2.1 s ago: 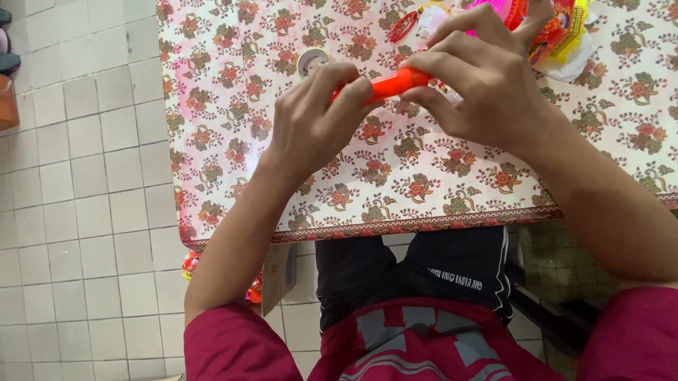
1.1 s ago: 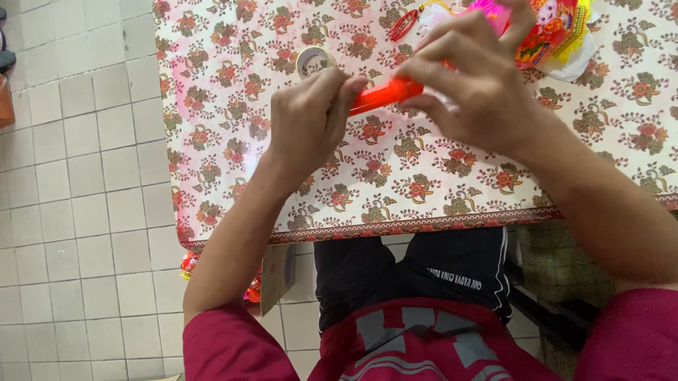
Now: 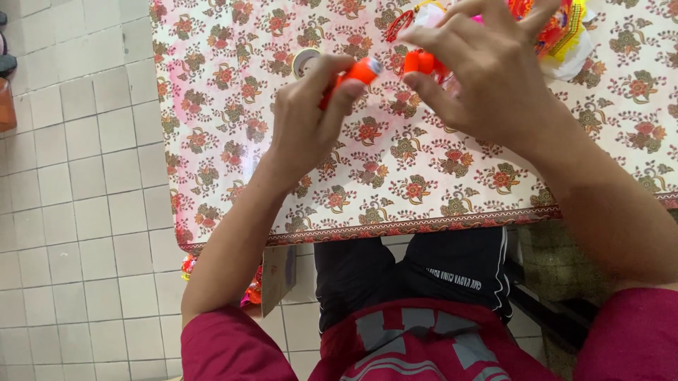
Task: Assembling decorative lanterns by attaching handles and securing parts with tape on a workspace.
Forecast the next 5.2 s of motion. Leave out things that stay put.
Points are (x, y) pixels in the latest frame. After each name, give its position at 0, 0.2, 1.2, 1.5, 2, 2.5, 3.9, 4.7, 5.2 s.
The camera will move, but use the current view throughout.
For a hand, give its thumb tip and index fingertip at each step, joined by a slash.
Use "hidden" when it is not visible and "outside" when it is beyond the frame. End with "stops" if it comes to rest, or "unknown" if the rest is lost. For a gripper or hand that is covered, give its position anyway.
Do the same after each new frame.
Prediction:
orange lantern handle tube: (344, 83) (351, 74) (282, 50) (326, 78) (335, 79) (327, 69) (335, 63) (358, 84) (361, 89)
blue and white battery: (374, 66) (361, 62) (390, 58) (382, 73) (370, 95) hidden (376, 101) stops
roll of tape: (306, 64) (306, 64) (306, 64) (345, 92) (365, 103) stops
left hand: (357, 82)/(358, 77) (350, 78)/(358, 72) (330, 74)/(288, 46) (359, 102)/(338, 81) (353, 92)/(347, 66) (366, 65)/(366, 85) (346, 69)/(340, 48) (358, 88)/(367, 65) (378, 95)/(377, 76)
right hand: (403, 74)/(407, 46) (393, 99)/(397, 72) (398, 63)/(417, 58) (387, 78)/(399, 71) (380, 106)/(383, 96) (379, 107)/(364, 80) (402, 128)/(395, 107) (401, 81)/(401, 65) (400, 91)/(400, 67)

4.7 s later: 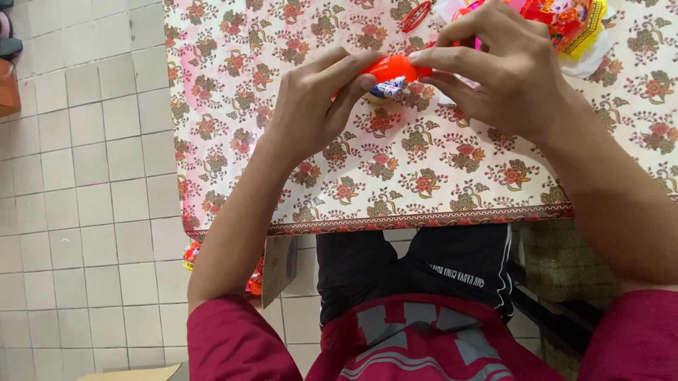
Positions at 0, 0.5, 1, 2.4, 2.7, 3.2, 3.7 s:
left hand: (372, 78)/(381, 55) (391, 87)/(391, 67) (396, 96)/(376, 73) (381, 84)/(382, 60) (396, 86)/(381, 66) (374, 73)/(363, 74) (371, 74)/(371, 57)
right hand: (414, 73)/(416, 56) (413, 83)/(414, 58) (415, 71)/(419, 50) (416, 74)/(424, 65) (416, 85)/(424, 61) (415, 78)/(423, 57) (422, 71)/(431, 52)

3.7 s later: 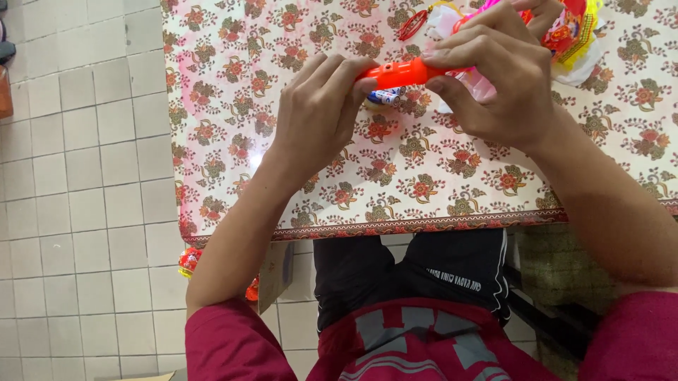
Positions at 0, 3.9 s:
red lantern with pink roof: (551, 26) (351, 41)
orange lantern handle tube: (376, 77) (295, 56)
left hand: (372, 82)/(372, 65) (315, 41)/(322, 49)
right hand: (421, 79)/(430, 61) (462, 76)/outside

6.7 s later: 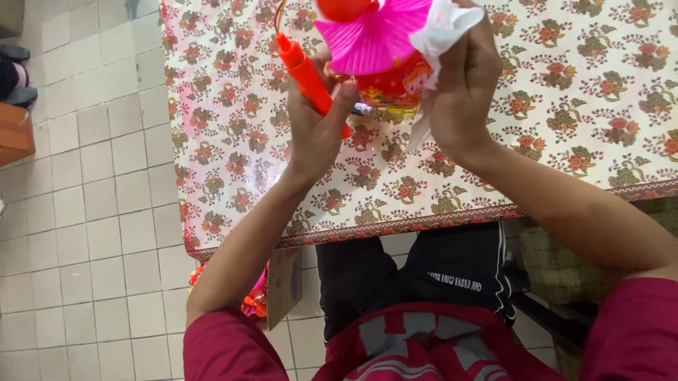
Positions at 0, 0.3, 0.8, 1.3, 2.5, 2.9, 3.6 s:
red lantern with pink roof: (383, 55) (363, 61) (384, 74) (378, 48) (372, 64) (375, 70) (376, 51)
orange lantern handle tube: (312, 87) (322, 101) (320, 85) (319, 93) (317, 85) (306, 84) (324, 118)
white tissue: (439, 48) (411, 98) (463, 44) (431, 51) (410, 62) (442, 62) (441, 65)
left hand: (356, 86)/(340, 69) (381, 116)/(360, 87) (387, 118)/(373, 89) (382, 105)/(356, 77) (347, 88)/(345, 70) (346, 92)/(338, 69) (358, 106)/(336, 97)
right hand: (453, 35)/(430, 36) (396, 67)/(417, 1) (446, 50)/(443, 78) (430, 68)/(423, 60) (427, 39)/(401, 40) (428, 63)/(425, 85) (399, 61)/(419, 0)

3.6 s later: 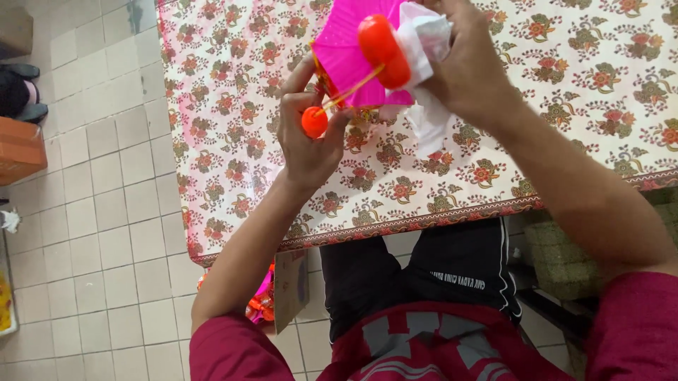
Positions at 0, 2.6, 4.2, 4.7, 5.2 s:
red lantern with pink roof: (362, 55) (335, 58) hidden hidden hidden
orange lantern handle tube: (315, 122) (265, 76) hidden hidden hidden
white tissue: (426, 66) (415, 18) (459, 39) stops
left hand: (348, 109)/(327, 100) (289, 71)/(284, 64) unknown
right hand: (386, 63)/(402, 3) (415, 48)/(460, 59) unknown

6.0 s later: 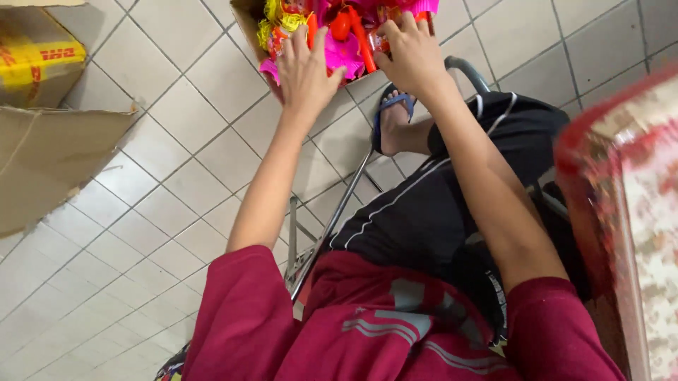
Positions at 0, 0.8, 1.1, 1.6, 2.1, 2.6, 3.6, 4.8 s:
red lantern with pink roof: (341, 44) (344, 105) (356, 111) (417, 270) outside hidden hidden hidden
orange lantern handle tube: (362, 44) hidden hidden (557, 190) outside outside outside outside
left hand: (344, 67)/(321, 26) (342, 110)/(341, 98) (330, 107)/(340, 95) (524, 331)/(530, 322) unknown
right hand: (379, 51)/(382, 28) (366, 118)/(358, 77) (384, 108)/(393, 56) (494, 221)/(491, 202) outside outside outside outside

